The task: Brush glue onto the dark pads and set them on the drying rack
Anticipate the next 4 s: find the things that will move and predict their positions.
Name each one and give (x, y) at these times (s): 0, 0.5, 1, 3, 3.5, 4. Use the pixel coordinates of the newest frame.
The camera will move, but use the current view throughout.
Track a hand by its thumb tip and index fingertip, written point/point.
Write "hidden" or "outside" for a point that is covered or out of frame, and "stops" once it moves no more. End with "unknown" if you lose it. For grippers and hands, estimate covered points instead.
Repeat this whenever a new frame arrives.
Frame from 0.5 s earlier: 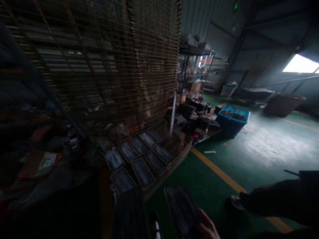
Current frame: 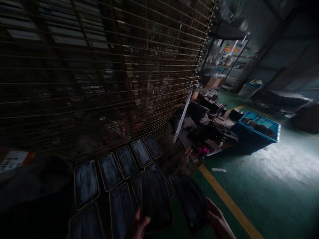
dark rectangular pad: (156, 199) (171, 130) (169, 129) hidden hidden hidden
dark rectangular pad: (192, 201) (179, 136) (172, 133) hidden hidden hidden
left hand: (148, 215)/(148, 202) (164, 147)/(160, 145) (168, 144)/(164, 144) unknown
right hand: (206, 209)/(203, 198) (186, 137)/(184, 135) (178, 137)/(178, 136) unknown

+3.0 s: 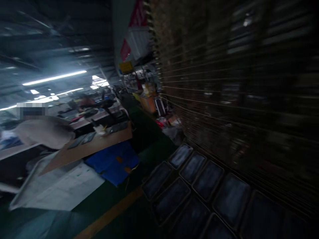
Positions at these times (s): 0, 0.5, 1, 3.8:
dark rectangular pad: (88, 138) (88, 138) (88, 138) outside

